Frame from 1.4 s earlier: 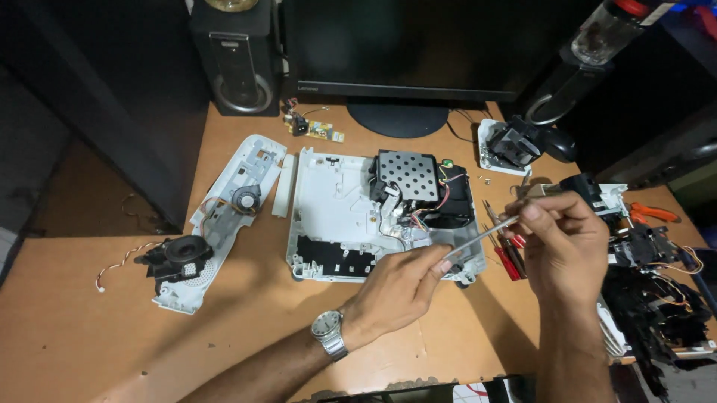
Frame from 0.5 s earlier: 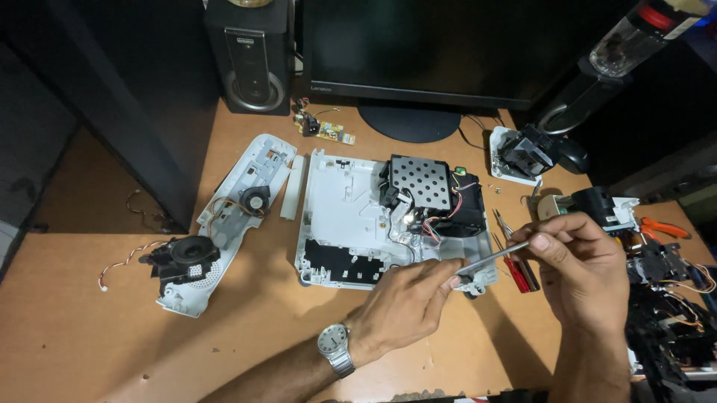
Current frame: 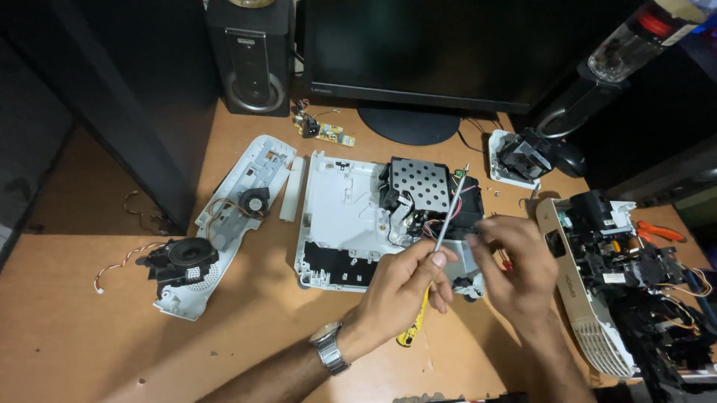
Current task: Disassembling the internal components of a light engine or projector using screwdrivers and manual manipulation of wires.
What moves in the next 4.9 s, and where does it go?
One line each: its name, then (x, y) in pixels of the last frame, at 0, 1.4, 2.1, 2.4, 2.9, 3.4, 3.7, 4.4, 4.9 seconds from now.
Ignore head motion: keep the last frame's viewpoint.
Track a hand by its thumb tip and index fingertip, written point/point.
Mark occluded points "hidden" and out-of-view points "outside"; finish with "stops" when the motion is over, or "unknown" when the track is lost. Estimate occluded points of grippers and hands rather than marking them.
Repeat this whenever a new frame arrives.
yellow-handled screwdriver: (431, 266) (475, 179) (476, 180) (468, 175) (452, 172) (466, 169) (457, 168) (450, 174) (454, 174)
left hand: (441, 255)/(457, 263) (352, 182)/(375, 213) (357, 183)/(376, 215) (365, 186)/(379, 216) (458, 185)/(447, 162) (455, 181)/(459, 180) (454, 196)/(435, 182) (431, 199)/(422, 206) (423, 202)/(448, 193)
right hand: (470, 241)/(481, 225) (423, 200)/(419, 210) (424, 200)/(419, 206) (417, 203)/(414, 207) (429, 207)/(443, 217) (494, 185)/(500, 114) (442, 182)/(464, 146) (458, 183)/(443, 132) (467, 173)/(453, 131)

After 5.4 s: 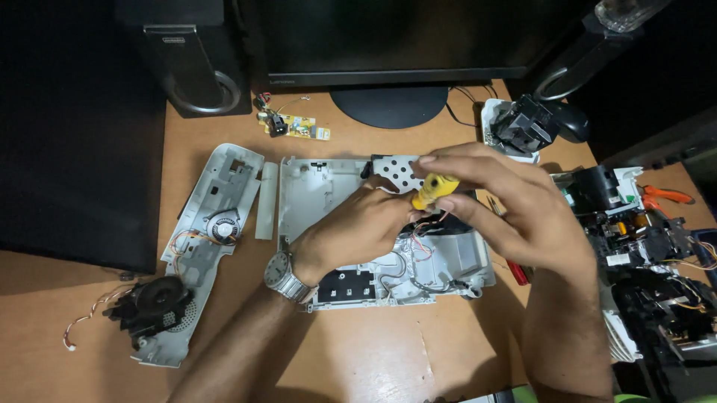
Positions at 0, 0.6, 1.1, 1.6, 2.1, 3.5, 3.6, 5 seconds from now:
yellow-handled screwdriver: (429, 193) (451, 193) (452, 189) (461, 181) (647, 144) (614, 138) (608, 147) (590, 144)
left hand: (406, 213)/(401, 226) (418, 212)/(422, 222) (399, 214)/(420, 223) (398, 215)/(413, 220) (440, 195)/(457, 164) (434, 200)/(442, 179) (435, 200)/(440, 174) (410, 172)/(419, 173)
right hand: (444, 203)/(424, 166) (410, 215)/(444, 176) (428, 224)/(452, 176) (416, 189)/(473, 167) (662, 109)/outside (651, 100)/(716, 77) (655, 112)/outside (666, 114)/(713, 79)

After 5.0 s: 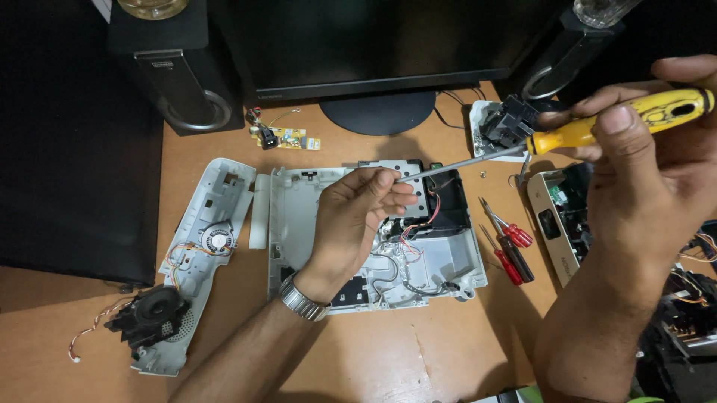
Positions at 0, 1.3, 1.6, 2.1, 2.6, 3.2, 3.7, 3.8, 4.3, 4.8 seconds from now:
yellow-handled screwdriver: (549, 141) (563, 127) (542, 127) (469, 159) (458, 168) (443, 169) (432, 171) (431, 171) (411, 187) (412, 194)
left hand: (387, 176)/(397, 177) (403, 191)/(406, 181) (424, 209)/(426, 193) (410, 220)/(407, 218) (404, 226)/(404, 215) (400, 222)/(397, 218) (396, 223)/(394, 220) (395, 223)/(391, 222) (401, 209)/(403, 203) (397, 210)/(401, 217)
right hand: (615, 108)/(654, 73) (498, 143)/(509, 128) (482, 145)/(504, 144) (431, 177)/(435, 149) (418, 179)/(464, 108) (402, 186)/(437, 123) (396, 189)/(422, 128) (395, 189)/(421, 129) (410, 184)/(418, 149) (409, 196)/(415, 164)

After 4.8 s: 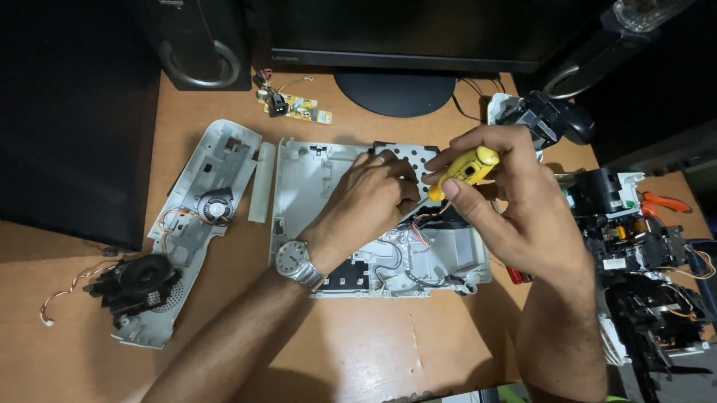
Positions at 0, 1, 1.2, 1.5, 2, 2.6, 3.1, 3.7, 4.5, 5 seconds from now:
yellow-handled screwdriver: (450, 181) (451, 198) (453, 198) (456, 200) (461, 207) (457, 193) (443, 176) (441, 186) (444, 173) (445, 175)
left hand: (412, 197)/(415, 204) (408, 205)/(416, 201) (411, 202)/(417, 196) (406, 204)/(418, 206) (403, 206)/(422, 208) (387, 204)/(392, 203) (385, 267)/(410, 212) (411, 289)/(415, 226) (417, 283)/(415, 225) (423, 285)/(418, 225)
right hand: (448, 184)/(458, 149) (447, 209)/(451, 178) (449, 209)/(453, 175) (450, 210)/(450, 182) (447, 221)/(450, 191) (434, 214)/(453, 168) (446, 180)/(442, 122) (434, 195)/(428, 150) (436, 181)/(437, 128) (434, 185)/(439, 130)

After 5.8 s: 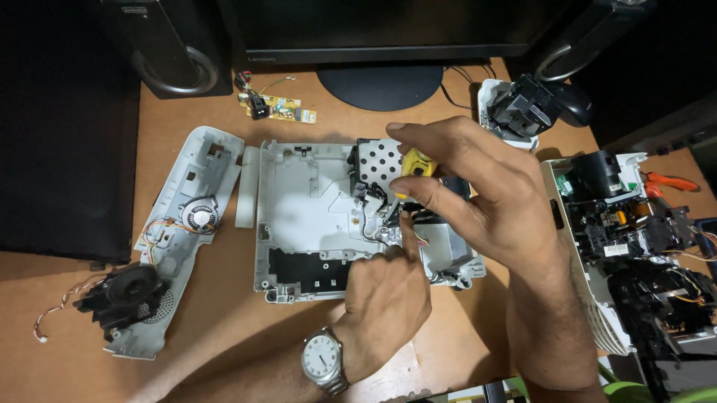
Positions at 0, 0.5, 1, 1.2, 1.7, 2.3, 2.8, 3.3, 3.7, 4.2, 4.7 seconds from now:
yellow-handled screwdriver: (412, 171) (412, 172) (399, 182) (418, 176) (423, 176) (422, 178) (411, 193) (416, 182) (410, 178) (567, 136) (615, 97)
left hand: (413, 275)/(402, 256) (405, 276)/(398, 210) (413, 275)/(403, 212) (415, 273)/(405, 216) (413, 277)/(405, 211) (411, 275)/(399, 211) (410, 285)/(399, 214) (415, 283)/(401, 215) (409, 282)/(400, 213) stops
right hand: (393, 184)/(400, 142) (395, 188)/(398, 136) (402, 196)/(383, 145) (406, 178)/(422, 148) (425, 183)/(432, 147) (410, 177)/(476, 167) (403, 231)/(416, 164) (415, 201)/(418, 159) (403, 197)/(414, 159) (592, 103)/(657, 117) (635, 76)/outside

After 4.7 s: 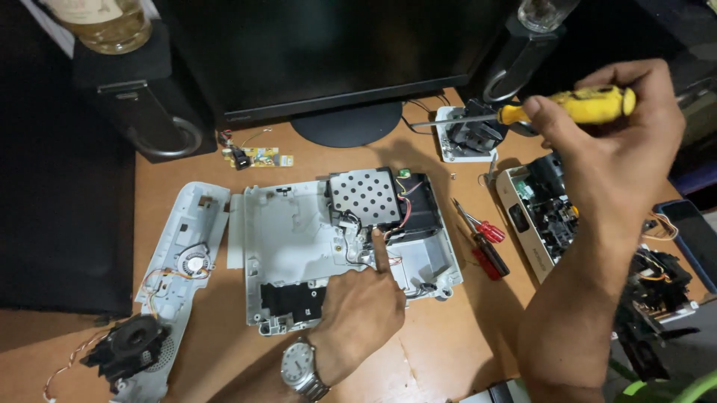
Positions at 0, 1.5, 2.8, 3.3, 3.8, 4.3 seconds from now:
yellow-handled screwdriver: (519, 114) (509, 118) (555, 179) (466, 216) (460, 227) (486, 250)
small metal and black bracket: (352, 235) (349, 238) hidden (235, 155) (237, 155) hidden
left hand: (395, 290)/(373, 231) (364, 262)/(345, 276) (356, 196)/(366, 203) (259, 166)/(263, 175) (263, 165)/(270, 176) (209, 141)/(240, 155)
right hand: (529, 96)/(588, 90) (506, 104)/(533, 97) (601, 113)/(576, 129) (441, 222)/(446, 217) (429, 217)/(440, 245) (449, 238)/(451, 238)

